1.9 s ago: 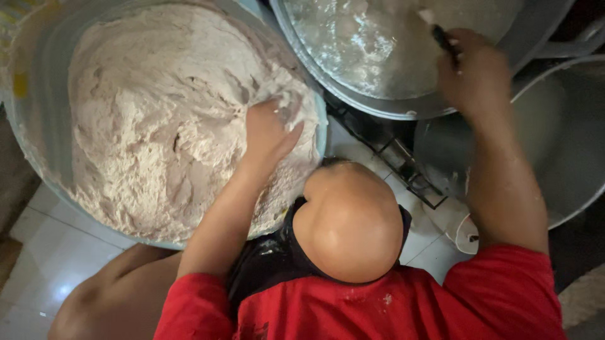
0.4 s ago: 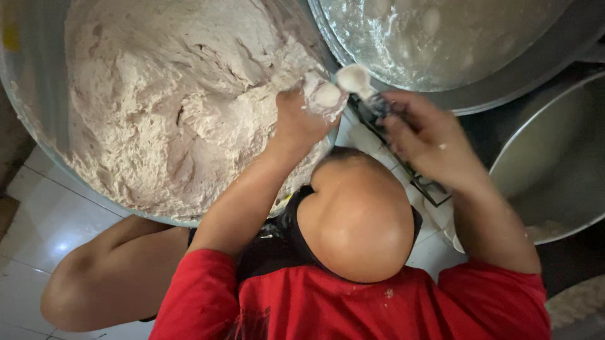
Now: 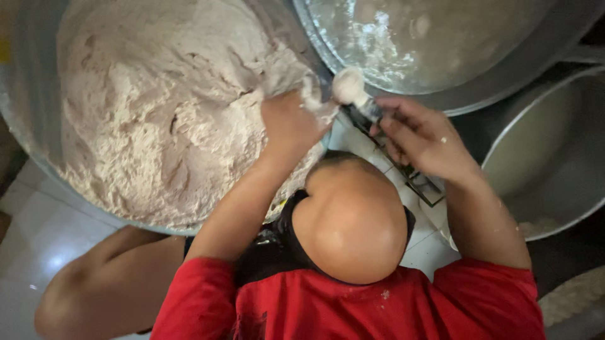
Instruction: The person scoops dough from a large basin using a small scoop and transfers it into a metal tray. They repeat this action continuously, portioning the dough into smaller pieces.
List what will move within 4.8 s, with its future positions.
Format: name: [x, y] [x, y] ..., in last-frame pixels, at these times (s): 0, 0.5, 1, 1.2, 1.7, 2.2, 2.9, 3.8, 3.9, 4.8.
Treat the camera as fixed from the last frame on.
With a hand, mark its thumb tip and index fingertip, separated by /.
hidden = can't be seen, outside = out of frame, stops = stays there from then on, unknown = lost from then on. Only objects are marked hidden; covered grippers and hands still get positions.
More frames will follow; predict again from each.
small white scoop with black handle: [365, 103] [431, 68] [341, 115] [374, 81] [486, 2] [366, 97] [401, 63] [421, 62] [444, 51] [382, 79]
left hand: [334, 98]/[319, 94] [332, 92]/[322, 98] [320, 106]/[299, 96] [221, 103]/[198, 95] [302, 101]/[273, 97] [330, 85]/[316, 83] [330, 89]/[315, 87] [331, 97]/[311, 96] [329, 96]/[315, 97] [329, 94]/[309, 94]
right hand: [389, 121]/[379, 102] [430, 93]/[426, 72] [359, 130]/[346, 117] [395, 94]/[384, 79] [491, 29]/outside [390, 116]/[379, 95] [411, 82]/[408, 52] [427, 94]/[426, 63] [449, 76]/[453, 50] [396, 101]/[388, 73]

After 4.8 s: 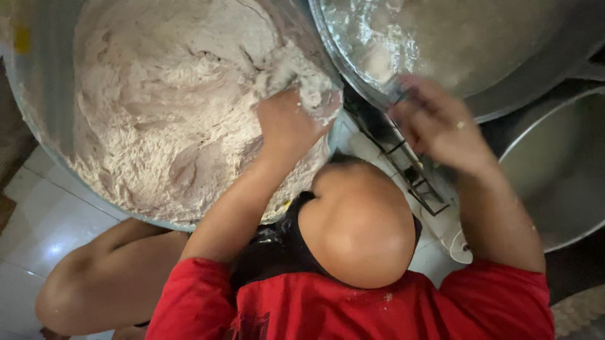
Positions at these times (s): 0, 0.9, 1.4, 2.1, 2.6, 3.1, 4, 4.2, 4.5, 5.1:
small white scoop with black handle: [393, 87] [350, 113] outside [349, 99] outside [349, 94] [365, 76] [347, 95] [350, 58] outside
left hand: [339, 99]/[320, 98] [340, 106]/[325, 90] [323, 94]/[315, 82] [336, 94]/[325, 84] [339, 87]/[325, 87] [336, 93]/[321, 79] [333, 83]/[320, 79] [335, 93]/[322, 82] [304, 61]/[278, 64] [307, 63]/[304, 44]
right hand: [406, 109]/[400, 81] [367, 131]/[354, 112] outside [367, 119]/[361, 94] [436, 16]/outside [370, 115]/[360, 88] [391, 95]/[378, 72] [368, 113]/[354, 89] [370, 76]/[359, 57] outside

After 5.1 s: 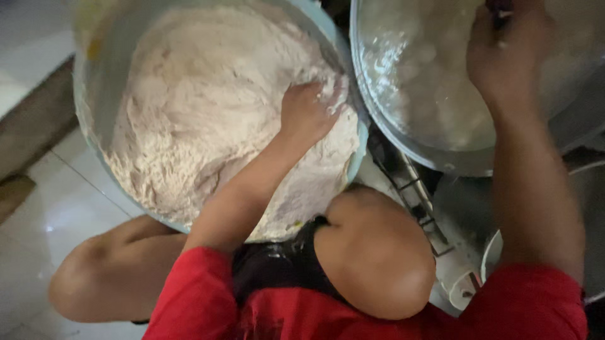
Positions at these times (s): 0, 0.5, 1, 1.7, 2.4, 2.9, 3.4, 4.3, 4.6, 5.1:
small white scoop with black handle: [496, 6] [369, 116] [453, 25] [386, 78] [370, 113] [425, 38] [422, 41] [415, 46] [403, 67] [376, 99]
left hand: [338, 104]/[339, 87] [359, 104]/[347, 90] [353, 101]/[342, 99] [360, 106]/[342, 95] [354, 108]/[347, 94] [311, 139]/[283, 124] [342, 104]/[334, 84] [353, 98]/[332, 95] [345, 98]/[338, 89] [345, 99]/[333, 91]
right hand: [475, 13]/outside [386, 137]/[381, 115] [451, 40]/[448, 28] [406, 95]/[395, 82] [387, 135]/[382, 116] [433, 49]/[426, 47] [492, 10]/[475, 18] [427, 68]/[422, 48] [421, 91]/[413, 74] [399, 115]/[388, 93]

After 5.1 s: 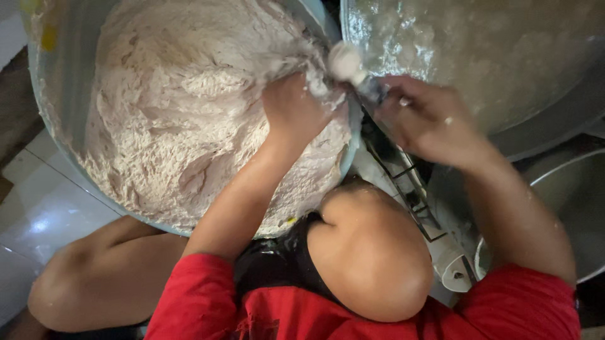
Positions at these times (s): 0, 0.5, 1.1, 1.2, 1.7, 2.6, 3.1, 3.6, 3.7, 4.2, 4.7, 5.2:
small white scoop with black handle: [367, 85] [431, 34] [380, 62] [410, 22] [367, 90] outside [374, 98] [368, 95] [400, 54] [371, 92] [404, 63] [398, 87]
left hand: [333, 84]/[320, 77] [332, 89]/[323, 79] [340, 92]/[316, 82] [342, 95]/[321, 89] [338, 96]/[324, 83] [305, 48]/[296, 39] [342, 95]/[332, 85] [342, 90]/[328, 80] [339, 91]/[326, 81] [343, 95]/[327, 83] [346, 98]/[323, 97] [341, 91]/[327, 83]
right hand: [392, 103]/[380, 78] [440, 65]/[433, 43] [400, 92]/[388, 61] [420, 63]/[423, 23] [394, 112]/[383, 85] [509, 3]/outside [393, 119]/[384, 101] [394, 116]/[383, 94] [413, 88]/[406, 61] [389, 117]/[383, 89] [417, 98]/[411, 66] [411, 111]/[407, 82]

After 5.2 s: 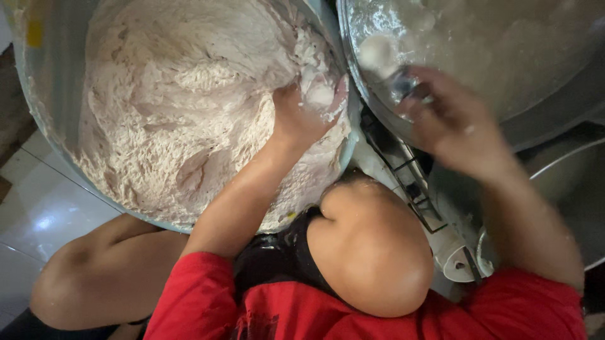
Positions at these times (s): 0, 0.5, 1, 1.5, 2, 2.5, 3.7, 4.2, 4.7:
small white scoop with black handle: [399, 79] [375, 94] [449, 47] [353, 114] [417, 34] [353, 124] [379, 110] [378, 104] [384, 100]
left hand: [340, 84]/[326, 77] [343, 96]/[331, 88] [340, 92]/[331, 85] [337, 101]/[325, 87] [337, 97]/[330, 92] [344, 108]/[334, 100] [349, 116]/[337, 95] [346, 107]/[332, 96] [347, 106]/[337, 95]
right hand: [412, 105]/[408, 75] [396, 116]/[385, 87] [448, 80]/[445, 55] [375, 134]/[362, 116] [417, 68]/[419, 43] [368, 145]/[360, 121] [401, 132]/[392, 110] [397, 127]/[389, 107] [400, 123]/[396, 98]

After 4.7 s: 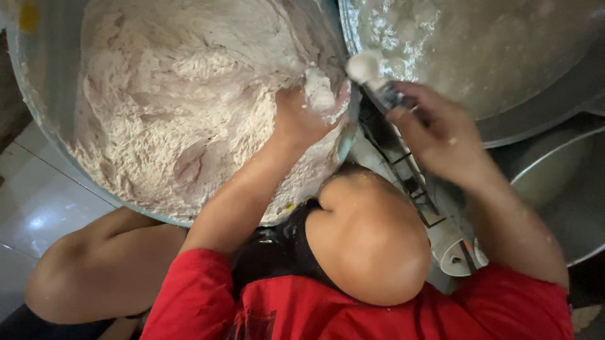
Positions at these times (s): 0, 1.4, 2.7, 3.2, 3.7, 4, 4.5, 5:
small white scoop with black handle: [385, 91] [373, 133] [375, 131] [483, 97] [381, 133] [408, 128] [414, 127] [380, 127]
left hand: [347, 97]/[337, 86] [358, 125]/[347, 113] [362, 119]/[350, 107] [361, 110]/[345, 109] [366, 123]/[357, 115] [367, 114]/[347, 110] [364, 114]/[350, 117] [349, 104]/[328, 98]
right hand: [401, 113]/[397, 89] [385, 156]/[381, 129] [393, 154]/[387, 128] [483, 118]/[490, 94] [395, 157]/[394, 128] [420, 155]/[417, 127] [424, 152]/[424, 124] [398, 147]/[389, 122]

